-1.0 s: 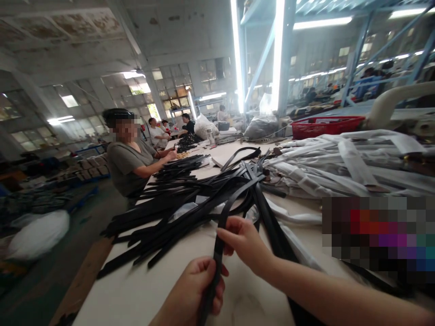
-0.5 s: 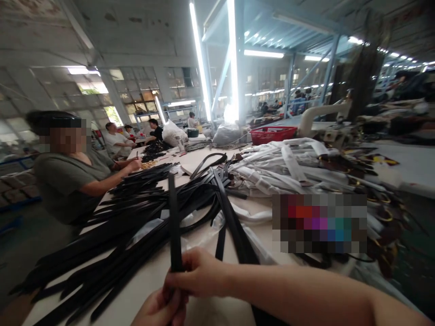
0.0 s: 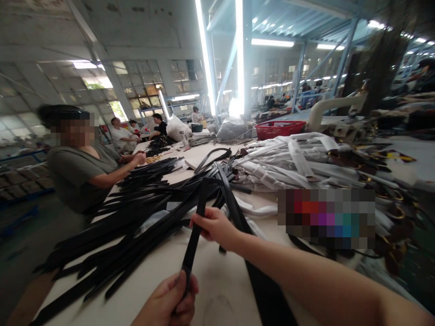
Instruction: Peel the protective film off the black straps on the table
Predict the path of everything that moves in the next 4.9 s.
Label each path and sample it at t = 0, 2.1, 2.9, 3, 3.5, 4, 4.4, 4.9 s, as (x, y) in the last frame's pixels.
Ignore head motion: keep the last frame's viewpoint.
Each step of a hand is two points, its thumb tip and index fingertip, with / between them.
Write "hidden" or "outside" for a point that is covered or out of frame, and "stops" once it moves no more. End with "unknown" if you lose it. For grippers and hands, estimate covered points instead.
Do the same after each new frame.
clear plastic film sleeve: hidden (149, 231) (164, 254) (135, 277) (187, 303) (197, 279) (193, 290) (135, 315)
right hand: (192, 216)/(194, 227) (185, 264)/(184, 266) (206, 194)/(216, 205) (200, 220)/(212, 223) (181, 271)/(170, 280) (171, 262)/(181, 277) (172, 267)/(183, 269) (195, 243)/(186, 226)

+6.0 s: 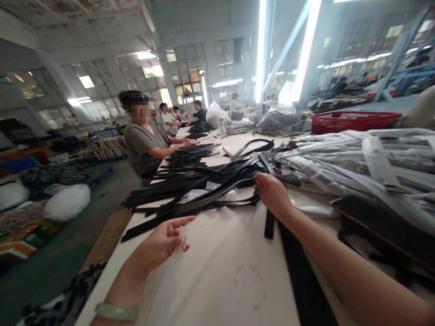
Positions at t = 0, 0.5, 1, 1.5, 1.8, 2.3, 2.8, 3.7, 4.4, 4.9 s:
clear plastic film sleeve: (171, 276) (190, 296) (198, 297) (196, 304) (200, 297) (211, 275) (213, 298) (209, 261) (194, 279) (201, 282)
black strap: (235, 184) (234, 190) (215, 201) (237, 177) (238, 181) (219, 190) (232, 199) (239, 203) (240, 201) (241, 212)
left hand: (186, 240)/(193, 218) (208, 273)/(216, 261) (214, 254)/(214, 243) (210, 264)/(212, 225) (214, 271)/(215, 228) (219, 271)/(219, 233) (223, 272)/(222, 237) (217, 251)/(214, 228) (218, 241)/(212, 257) (221, 244)/(227, 262)
right hand: (261, 181)/(253, 179) (247, 186)/(240, 187) (208, 268)/(215, 261) (223, 224)/(221, 223) (217, 236)/(214, 234) (216, 221)/(213, 221) (223, 214)/(224, 212) (223, 204)/(227, 218) (225, 212)/(233, 223) (218, 236)/(220, 237)

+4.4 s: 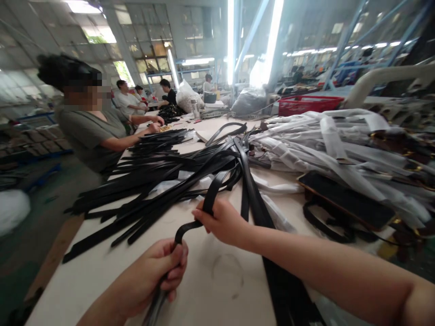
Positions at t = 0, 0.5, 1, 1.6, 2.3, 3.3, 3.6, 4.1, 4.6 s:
clear plastic film sleeve: (156, 303) (166, 305) (184, 276) (177, 294) (167, 297) (182, 294) (179, 295) (178, 286) (168, 300)
black strap: (212, 192) (214, 205) (202, 193) (201, 211) (203, 210) (203, 218) (196, 231) (186, 257) (174, 278)
left hand: (189, 244)/(183, 263) (192, 246)/(200, 264) (200, 252)/(200, 265) (199, 252)/(202, 268) (192, 245)/(197, 260) (200, 251)/(198, 263) (194, 239)/(199, 256) (191, 238)/(196, 255) (185, 229)/(188, 242)
right hand: (196, 206)/(206, 218) (187, 240)/(191, 238) (197, 202)/(205, 213) (195, 199)/(199, 206) (198, 197)/(200, 207) (196, 196)/(204, 200) (188, 213)/(196, 217) (184, 221)/(188, 225) (180, 223)/(189, 231)

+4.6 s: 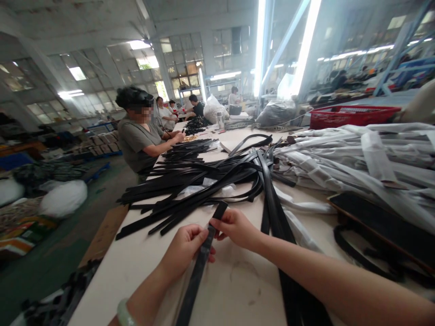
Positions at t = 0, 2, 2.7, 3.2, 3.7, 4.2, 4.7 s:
clear plastic film sleeve: hidden (198, 190) (230, 200) (238, 249) (212, 232) (212, 242) (215, 248)
right hand: (208, 220)/(213, 230) (226, 207)/(227, 204) (260, 166)/(256, 172) (246, 271)/(235, 261) (209, 230)/(217, 238) (210, 250)/(217, 257) (208, 237)/(215, 247)

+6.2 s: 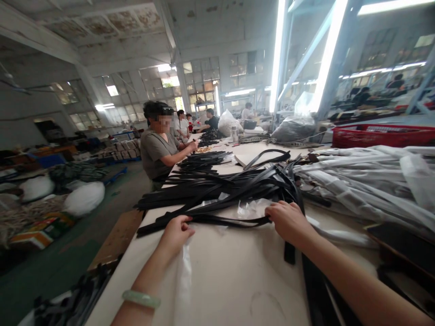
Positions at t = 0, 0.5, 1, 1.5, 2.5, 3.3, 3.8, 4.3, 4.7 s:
clear plastic film sleeve: (185, 276) (184, 279) (183, 282) (182, 285) (217, 290) (218, 300) (222, 284) (231, 279) (226, 274)
black strap: (255, 223) (245, 225) (244, 220) (236, 217) (270, 197) (263, 202) (262, 209) (254, 218) (254, 228)
right hand: (274, 216)/(269, 220) (249, 230)/(245, 229) (250, 225)/(242, 220) (235, 235)/(234, 240) (249, 212)/(246, 220) (243, 220)/(243, 231) (234, 234)/(238, 247) (235, 228)/(233, 241) (238, 227)/(236, 238)

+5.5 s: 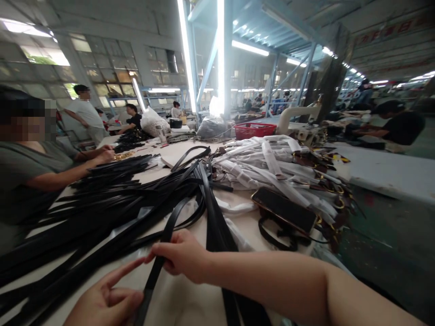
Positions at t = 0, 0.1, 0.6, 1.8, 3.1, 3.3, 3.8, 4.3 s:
clear plastic film sleeve: (143, 310) outside outside outside hidden hidden hidden hidden
black strap: (164, 243) (156, 256) (152, 293) outside hidden hidden hidden hidden
clear plastic film sleeve: hidden hidden hidden (139, 262) (139, 262) (148, 244) (106, 325) hidden
left hand: (151, 283)/(144, 259) (152, 284)/(144, 259) (153, 294)/(147, 261) outside (132, 278)/(133, 262) (143, 256)/(147, 256) unknown
right hand: (150, 249)/(152, 261) (139, 274)/(143, 285) (145, 253)/(146, 267) (143, 274)/(160, 279) (168, 260)/(155, 255) (171, 257)/(156, 240) (171, 253)/(166, 240) (148, 286)/(137, 276)

